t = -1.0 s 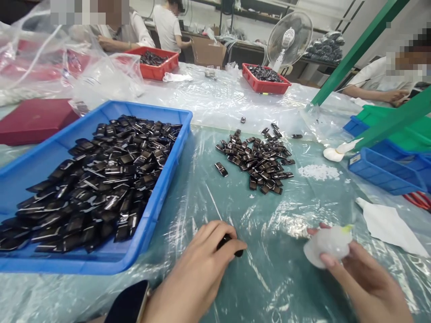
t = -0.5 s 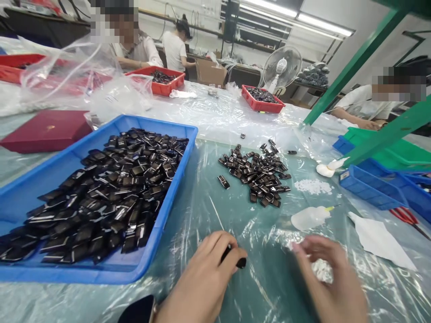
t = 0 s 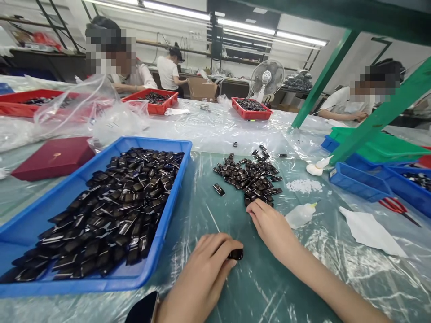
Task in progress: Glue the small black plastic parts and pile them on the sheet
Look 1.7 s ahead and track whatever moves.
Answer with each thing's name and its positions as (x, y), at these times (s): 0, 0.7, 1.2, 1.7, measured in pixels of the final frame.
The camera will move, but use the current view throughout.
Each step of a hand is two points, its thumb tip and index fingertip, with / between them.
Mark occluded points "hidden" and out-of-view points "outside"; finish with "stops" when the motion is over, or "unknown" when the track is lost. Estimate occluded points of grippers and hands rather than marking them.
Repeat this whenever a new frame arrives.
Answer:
small black plastic part: (235, 254) (240, 259) (245, 265) hidden
left hand: (231, 255)/(247, 247) (234, 262)/(249, 252) (234, 289)/(254, 261) (160, 190)/(181, 178)
right hand: (243, 213)/(243, 208) (249, 253)/(252, 262) (249, 265)/(244, 265) (330, 226)/(331, 216)

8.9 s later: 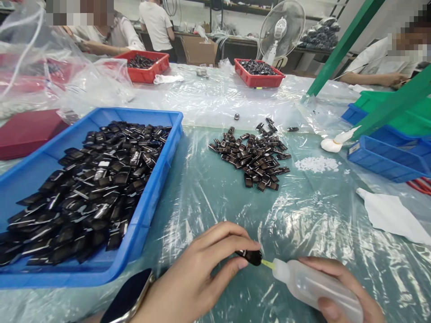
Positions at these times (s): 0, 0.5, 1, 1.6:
translucent glue bottle with yellow nozzle: hidden hidden (337, 252) (305, 211)
small black plastic part: (250, 257) (250, 256) (222, 221) (223, 218)
left hand: (242, 259)/(264, 251) (243, 257)/(264, 248) (222, 228)/(228, 212) (218, 226)/(235, 208)

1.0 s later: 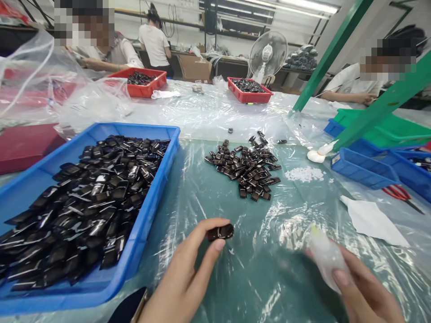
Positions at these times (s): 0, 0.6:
translucent glue bottle with yellow nozzle: (327, 258) (297, 220)
right hand: (324, 260)/(316, 237) (256, 257)/(259, 245)

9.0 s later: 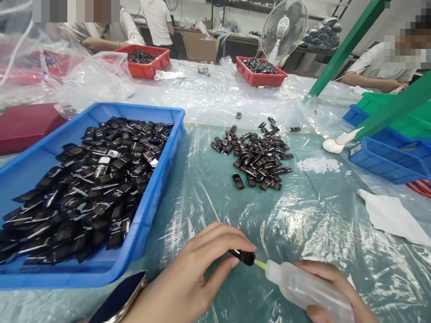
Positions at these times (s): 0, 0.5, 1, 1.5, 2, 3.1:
small black plastic part: (243, 257) (244, 259) (223, 224) (224, 221) (226, 230) hidden
left hand: (234, 256)/(258, 253) (231, 259)/(259, 259) (219, 232)/(235, 217) (221, 228)/(231, 208) (223, 236)/(239, 224) (146, 209)/(129, 164)

